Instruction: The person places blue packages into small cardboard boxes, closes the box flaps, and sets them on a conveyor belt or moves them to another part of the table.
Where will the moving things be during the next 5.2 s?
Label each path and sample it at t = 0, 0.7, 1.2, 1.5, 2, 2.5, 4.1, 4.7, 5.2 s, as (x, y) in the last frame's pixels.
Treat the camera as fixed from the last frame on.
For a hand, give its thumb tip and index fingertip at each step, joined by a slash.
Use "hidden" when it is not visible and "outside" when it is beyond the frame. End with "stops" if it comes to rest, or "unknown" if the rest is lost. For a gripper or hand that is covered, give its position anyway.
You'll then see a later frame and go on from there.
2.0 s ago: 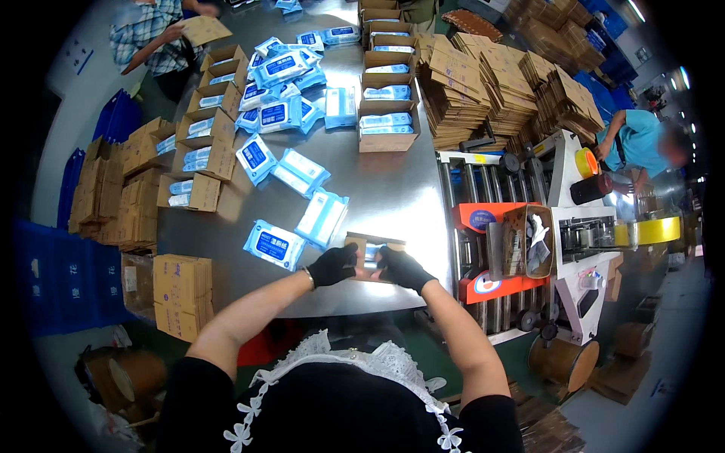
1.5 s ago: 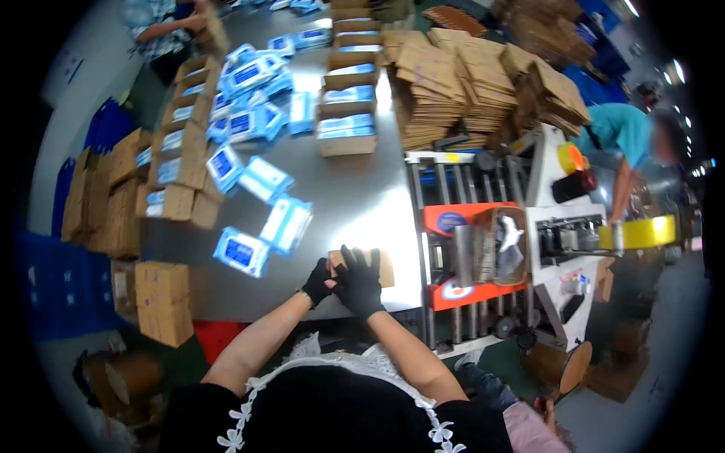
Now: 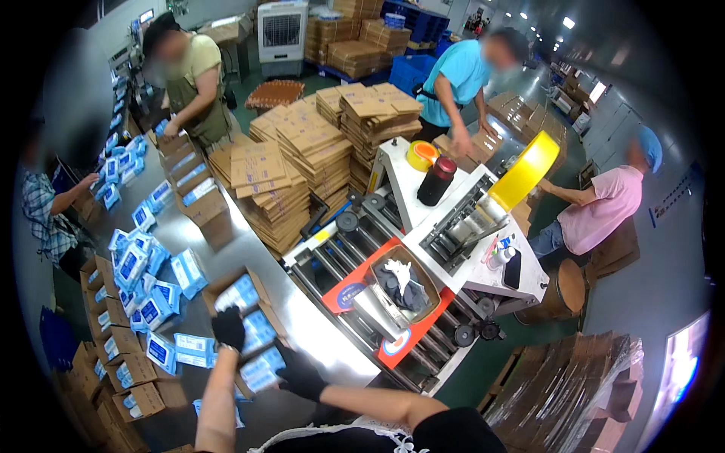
small cardboard box of blue packages: (263, 370) (287, 384) (290, 390) (290, 388) (285, 384) (296, 395) hidden hidden hidden
small cardboard box of blue packages: (254, 331) (256, 346) (256, 346) (256, 346) (256, 346) (256, 346) (297, 395) (287, 399) (315, 377)
small cardboard box of blue packages: (236, 294) (233, 320) stops
left hand: (236, 315)/(233, 312) (276, 396)/(270, 388) (310, 408)/(295, 390) (298, 407)/(291, 398) (287, 399)/(269, 391) (291, 400)/(285, 398) (287, 404)/(280, 394) (291, 409)/(279, 401) (302, 388)/(301, 388)
right hand: (278, 384)/(278, 371) (306, 374)/(305, 368) (310, 399)/(310, 377) (308, 387)/(308, 371) (296, 392)/(302, 382) (275, 403)/(273, 385) (300, 379)/(310, 373) (285, 412)/(283, 398) (299, 405)/(286, 385)

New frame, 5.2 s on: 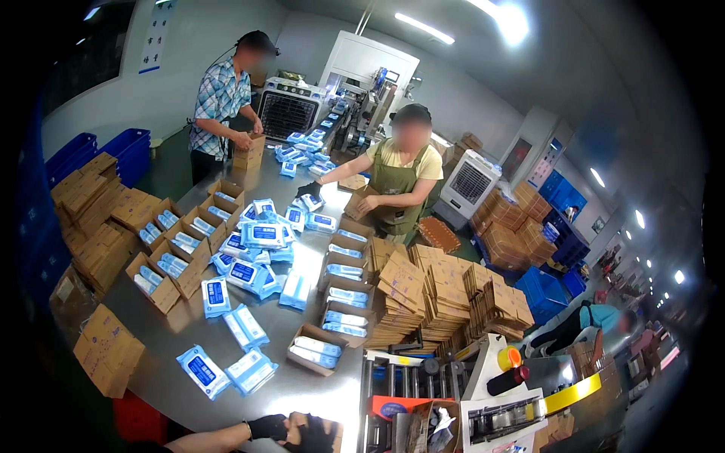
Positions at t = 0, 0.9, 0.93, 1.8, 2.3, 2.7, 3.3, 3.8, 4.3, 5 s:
small cardboard box of blue packages: (315, 351) (319, 350) (323, 355) (297, 408) (365, 430) hidden hidden hidden hidden hidden
small cardboard box of blue packages: (152, 283) (152, 283) (152, 283) (152, 283) (152, 283) (152, 283) (152, 283) (152, 283) (191, 341) (245, 423)
small cardboard box of blue packages: (174, 266) (174, 266) (174, 266) (174, 266) (174, 266) (174, 266) (174, 266) (180, 262) (200, 320) (241, 380)
small cardboard box of blue packages: (188, 242) (188, 242) (188, 242) (188, 242) (188, 242) (188, 242) (188, 242) (194, 237) (195, 287) (231, 344)
small cardboard box of blue packages: (148, 234) (148, 234) (148, 234) (148, 234) (148, 234) (148, 234) (148, 234) (158, 237) (156, 320) (183, 374)
small cardboard box of blue packages: (167, 219) (167, 219) (167, 219) (167, 219) (167, 219) (167, 219) (167, 219) (178, 220) (161, 287) (182, 337)
blue wipes package: (204, 371) (204, 371) (204, 371) (204, 371) (204, 371) (204, 371) (259, 332) (285, 353) stops
blue wipes package: (252, 370) (252, 370) (252, 370) (252, 370) (252, 370) (252, 370) (305, 339) (318, 338) stops
blue wipes package: (245, 327) (245, 327) (245, 327) (245, 327) (245, 327) (245, 327) (271, 307) (290, 310) stops
left hand: (285, 429)/(283, 428) (309, 340)/(300, 334) (308, 343)/(303, 338) (272, 411)/(271, 392) (340, 436)/(341, 436) (220, 399)/(201, 387) (213, 311)/(216, 300) (188, 243)/(188, 238) (187, 304)/(183, 305) (228, 423)/(219, 421)
right hand: (286, 436)/(296, 417) (339, 356)/(347, 353) (342, 360)/(348, 358) (274, 404)/(279, 390) (336, 442)/(352, 424) (305, 430)/(323, 412) (274, 347)/(280, 344) (177, 273)/(184, 245) (204, 333)/(190, 304) (272, 421)/(280, 420)

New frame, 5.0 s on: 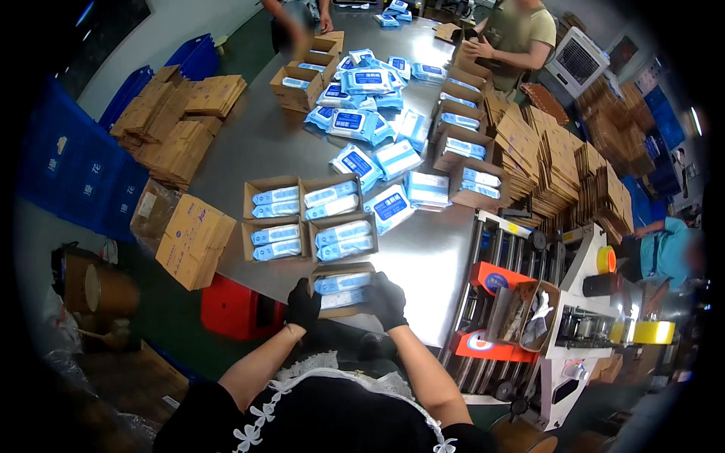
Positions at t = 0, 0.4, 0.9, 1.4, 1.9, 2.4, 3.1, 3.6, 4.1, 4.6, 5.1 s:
small cardboard box of blue packages: (342, 290) (406, 293) (413, 291) (477, 312) hidden hidden hidden hidden hidden hidden hidden
small cardboard box of blue packages: (343, 239) (343, 239) (343, 239) (350, 246) (377, 276) (382, 276) (472, 310) hidden hidden hidden hidden
small cardboard box of blue packages: (332, 198) (332, 198) (332, 198) (332, 198) (332, 198) (332, 198) (332, 198) (365, 272) (370, 271) (425, 298) (470, 308)
left hand: (323, 292)/(314, 291) (405, 313)/(389, 295) (390, 297)/(380, 279) (360, 274)/(355, 270) (365, 306)/(363, 284) (371, 283)/(365, 259) (389, 261)/(392, 241) (364, 300)/(363, 293) (355, 288)/(350, 268) (411, 302)/(410, 290) (255, 253)/(245, 250)
right hand: (372, 286)/(380, 284) (408, 316)/(415, 303) (389, 290)/(405, 273) (445, 303)/(466, 286) (382, 291)/(389, 282) (381, 290)/(386, 282) (449, 302)/(457, 287) (377, 306)/(384, 294) (365, 289)/(374, 280) (393, 304)/(409, 283) (377, 272)/(386, 259)

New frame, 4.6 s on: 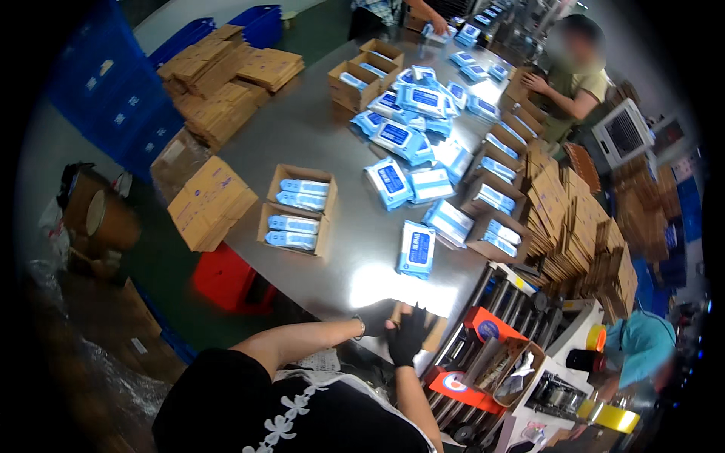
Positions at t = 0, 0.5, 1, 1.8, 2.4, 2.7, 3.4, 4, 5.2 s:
small cardboard box of blue packages: (498, 238) (498, 238) (498, 238) (498, 238) (498, 238) (498, 238) (498, 238) (498, 238) (478, 276)
small cardboard box of blue packages: (417, 326) (457, 348) hidden hidden hidden hidden hidden hidden hidden
small cardboard box of blue packages: (292, 231) (291, 235) (337, 287) (372, 307) (465, 350) hidden hidden hidden hidden
small cardboard box of blue packages: (302, 191) (302, 191) (302, 191) (302, 191) (310, 200) (361, 289) (360, 282) (365, 284) hidden
left hand: (402, 325)/(404, 313) (265, 234)/(256, 228) (322, 290)/(321, 287) (365, 303)/(368, 289) (292, 206)/(287, 207) (342, 302)/(338, 298) (352, 302)/(351, 291) (352, 278)/(348, 257) (405, 293)/(432, 277)
right hand: (384, 322)/(405, 307) (378, 287)/(390, 278) (341, 310)/(358, 304) (339, 299)/(360, 281) (434, 340)/(452, 329) (338, 300)/(364, 284) (354, 301)/(366, 283) (338, 272)/(357, 254) (491, 280)/(490, 277)

